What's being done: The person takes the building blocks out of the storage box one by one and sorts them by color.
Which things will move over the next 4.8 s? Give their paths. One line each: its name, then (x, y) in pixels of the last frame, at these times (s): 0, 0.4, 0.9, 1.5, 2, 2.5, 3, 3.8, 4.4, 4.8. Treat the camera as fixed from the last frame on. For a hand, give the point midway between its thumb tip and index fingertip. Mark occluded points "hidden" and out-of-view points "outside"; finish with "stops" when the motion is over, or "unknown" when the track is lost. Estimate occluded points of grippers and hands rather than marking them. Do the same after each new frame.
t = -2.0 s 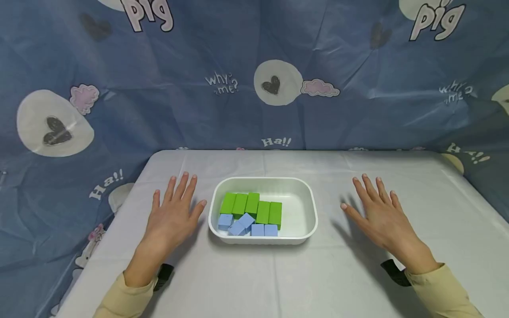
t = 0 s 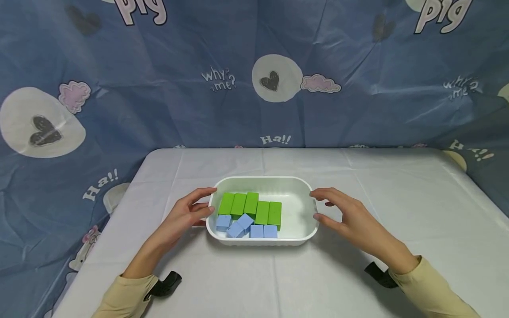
green rectangular block: (274, 215) (274, 215) (274, 215) (275, 213) (274, 208) (275, 201) (296, 190) (331, 191) stops
right hand: (308, 207) (289, 206) (272, 210) (269, 217) (270, 208) (269, 200) (292, 189) (326, 190) (323, 194) (324, 189)

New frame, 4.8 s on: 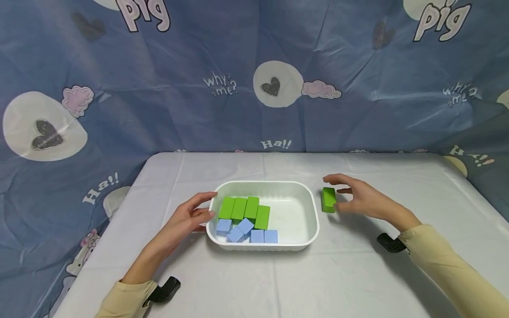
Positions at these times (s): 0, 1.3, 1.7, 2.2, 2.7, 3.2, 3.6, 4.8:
green rectangular block: (262, 217) (262, 217) (262, 217) (262, 216) (263, 213) (263, 213) (264, 211) (264, 196)
right hand: (324, 193) (271, 207) (259, 213) (257, 215) (257, 212) (258, 213) (260, 210) (260, 196)

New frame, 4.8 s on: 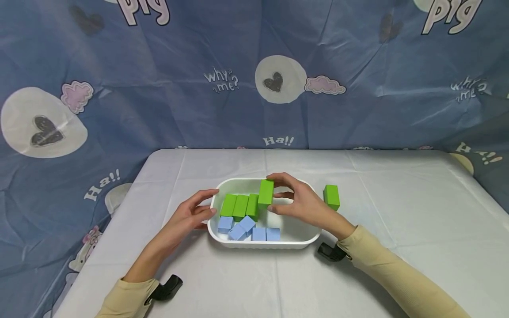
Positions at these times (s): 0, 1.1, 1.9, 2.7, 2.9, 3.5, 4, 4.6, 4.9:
green rectangular block: (266, 194) (287, 183) (323, 176) (353, 184) (354, 188) (355, 197) stops
right hand: (262, 194) (284, 183) (321, 176) (351, 184) (353, 186) (353, 195) (355, 194) (347, 183) (332, 186)

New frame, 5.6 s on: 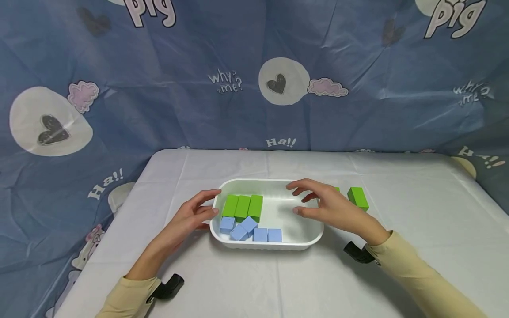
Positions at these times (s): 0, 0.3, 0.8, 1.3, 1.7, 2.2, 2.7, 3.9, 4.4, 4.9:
green rectangular block: (255, 208) (255, 208) (255, 208) (256, 207) (257, 207) (260, 208) (260, 205) (294, 197) (318, 190) (345, 182)
right hand: (285, 201) (270, 203) (257, 206) (251, 207) (251, 209) (255, 209) (255, 205) (290, 198) (312, 192) (339, 183)

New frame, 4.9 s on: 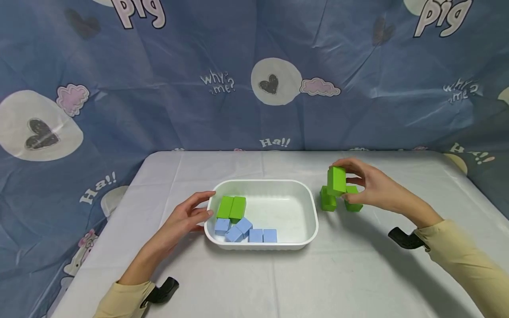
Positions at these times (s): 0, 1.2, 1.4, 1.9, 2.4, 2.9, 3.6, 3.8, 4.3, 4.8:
green rectangular block: (336, 181) (376, 192) (376, 195) (373, 198) stops
right hand: (333, 182) (372, 191) (371, 194) (372, 195) (363, 182) (335, 182) (287, 190) (275, 192) (250, 197) (235, 200)

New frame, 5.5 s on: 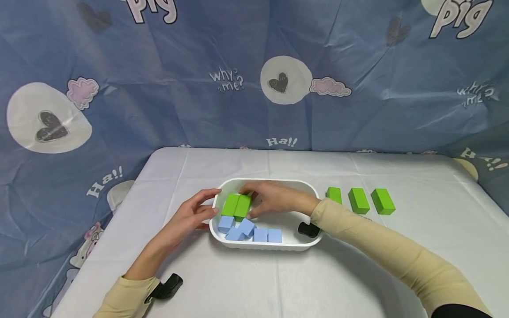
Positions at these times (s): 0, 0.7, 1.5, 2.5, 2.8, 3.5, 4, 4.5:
green rectangular block: (243, 207) (243, 209) (242, 211) (246, 198) (251, 193) (276, 181) (308, 179) (339, 176)
right hand: (238, 207) (241, 208) (243, 208) (243, 191) (248, 182) (274, 171) (307, 166) (337, 163)

